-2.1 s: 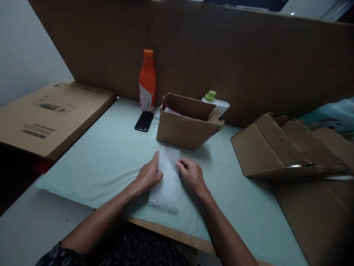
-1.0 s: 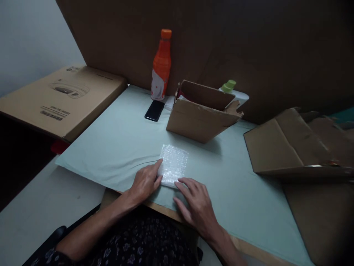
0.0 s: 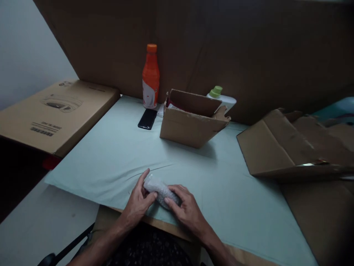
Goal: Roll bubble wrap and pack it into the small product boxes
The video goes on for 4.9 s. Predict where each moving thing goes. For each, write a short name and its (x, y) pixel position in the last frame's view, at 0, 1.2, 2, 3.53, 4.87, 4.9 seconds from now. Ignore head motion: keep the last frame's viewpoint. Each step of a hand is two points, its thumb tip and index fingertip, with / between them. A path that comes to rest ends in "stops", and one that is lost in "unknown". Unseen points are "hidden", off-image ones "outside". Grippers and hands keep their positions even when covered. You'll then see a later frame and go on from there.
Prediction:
bubble wrap strip: (161, 191) (215, 163) (166, 174) stops
small cardboard box with red-and-white pouch: (191, 120) (188, 166) (172, 163) outside (345, 227) (345, 227)
left hand: (155, 192)/(149, 169) (158, 176)/(170, 175) (135, 173)/(125, 153) (183, 203)/(181, 181) (154, 229)/(165, 195) (154, 211)/(162, 184)
right hand: (168, 196)/(166, 185) (217, 170)/(211, 164) (216, 202)/(220, 182) outside (197, 222)/(193, 214) (197, 222)/(192, 214)

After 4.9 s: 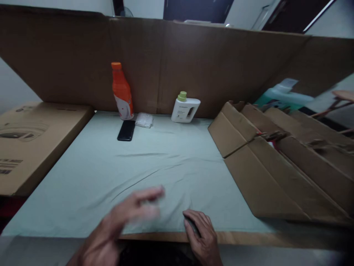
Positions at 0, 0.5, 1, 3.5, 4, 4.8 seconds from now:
left hand: (140, 223)/(147, 192) (127, 189)/(127, 178) (123, 187)/(125, 180) (154, 172)/(153, 167) (149, 175)/(149, 170) (148, 170)/(149, 162)
right hand: (188, 219)/(182, 213) (270, 209)/(260, 199) unknown

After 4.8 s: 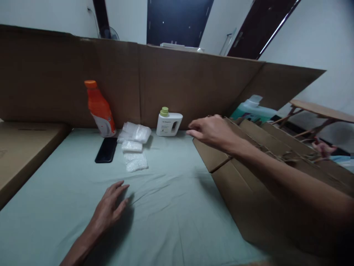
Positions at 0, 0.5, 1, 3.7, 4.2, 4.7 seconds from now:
loosely rolled bubble wrap: (134, 155) (137, 140) (132, 142) stops
left hand: (127, 198)/(129, 187) (151, 150)/(146, 144) (141, 176)/(138, 169) (174, 203)/(172, 186) (175, 204)/(176, 188) (169, 195)/(168, 182)
right hand: (188, 131)/(192, 132) (344, 206)/(329, 202) (330, 200)/(319, 199) unknown

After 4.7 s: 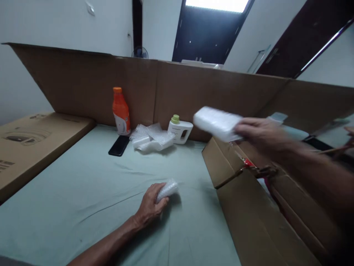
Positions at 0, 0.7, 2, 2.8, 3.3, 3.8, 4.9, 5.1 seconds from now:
small cardboard box with red-and-white pouch: (268, 222) (268, 222) (233, 239) (164, 172) (165, 179) (163, 172) (147, 150) (147, 150)
bubble wrap strip: (167, 191) (121, 189) (129, 221) (129, 221) (129, 221) (129, 221) (129, 221) (127, 218)
bubble wrap sheet: (218, 123) (119, 137) (119, 137) (125, 139) (145, 122) (157, 124) stops
left hand: (165, 196)/(167, 184) (105, 199)/(111, 189) (108, 214)/(116, 196) (122, 160)/(123, 145) (134, 134)/(139, 127) (125, 157)/(134, 153) (104, 217)/(111, 192) (111, 223)/(118, 190)
right hand: (213, 127)/(216, 135) (136, 185)/(134, 184) (252, 264)/(239, 249) (167, 202)/(174, 188) (169, 202)/(174, 187) (169, 202)/(172, 189) (143, 226)/(140, 200) (131, 209)/(131, 199)

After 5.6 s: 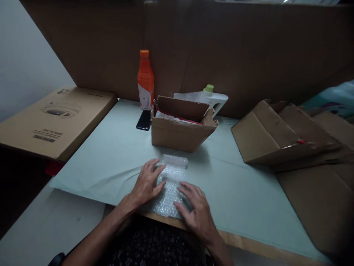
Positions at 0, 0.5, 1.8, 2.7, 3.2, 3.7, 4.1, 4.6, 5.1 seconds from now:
bubble wrap strip: (170, 185) (176, 184) (174, 180) (170, 201) (158, 209) (162, 195) (165, 184) (163, 182) (163, 180)
left hand: (162, 180)/(166, 166) (152, 162)/(154, 165) (155, 187)/(159, 170) (144, 159)/(147, 149) (159, 158)/(162, 148) (144, 219)/(153, 193) (151, 195)/(153, 174) (150, 210)/(155, 191) (153, 200)/(154, 184)
right hand: (177, 201)/(176, 189) (205, 207)/(190, 200) (177, 188)/(173, 174) (199, 225)/(196, 202) outside unknown

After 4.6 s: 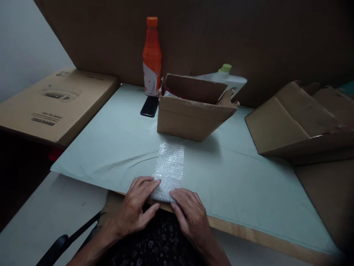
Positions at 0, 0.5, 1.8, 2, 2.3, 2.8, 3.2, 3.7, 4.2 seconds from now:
small cardboard box with red-and-white pouch: (195, 109) (195, 109) (195, 109) (195, 109) (195, 109) (197, 109) (198, 110) (199, 107) (207, 111)
bubble wrap strip: (169, 172) (170, 170) (170, 166) (170, 170) (178, 179) (233, 161) (206, 107) hidden hidden
left hand: (157, 199)/(163, 179) (159, 189)/(162, 172) (162, 167)/(157, 152) (164, 174)/(154, 157) (176, 178)/(166, 157) (179, 111)/(186, 104) (173, 121)/(188, 117) (165, 114)/(161, 86) (187, 118)/(176, 105)
right hand: (175, 201)/(168, 192) (177, 199)/(171, 189) (179, 177)/(174, 166) (176, 176)/(173, 168) (183, 186)/(184, 166) (246, 167)/(238, 157) (218, 105)/(213, 105) (237, 96)/(238, 96) (221, 129)/(221, 125)

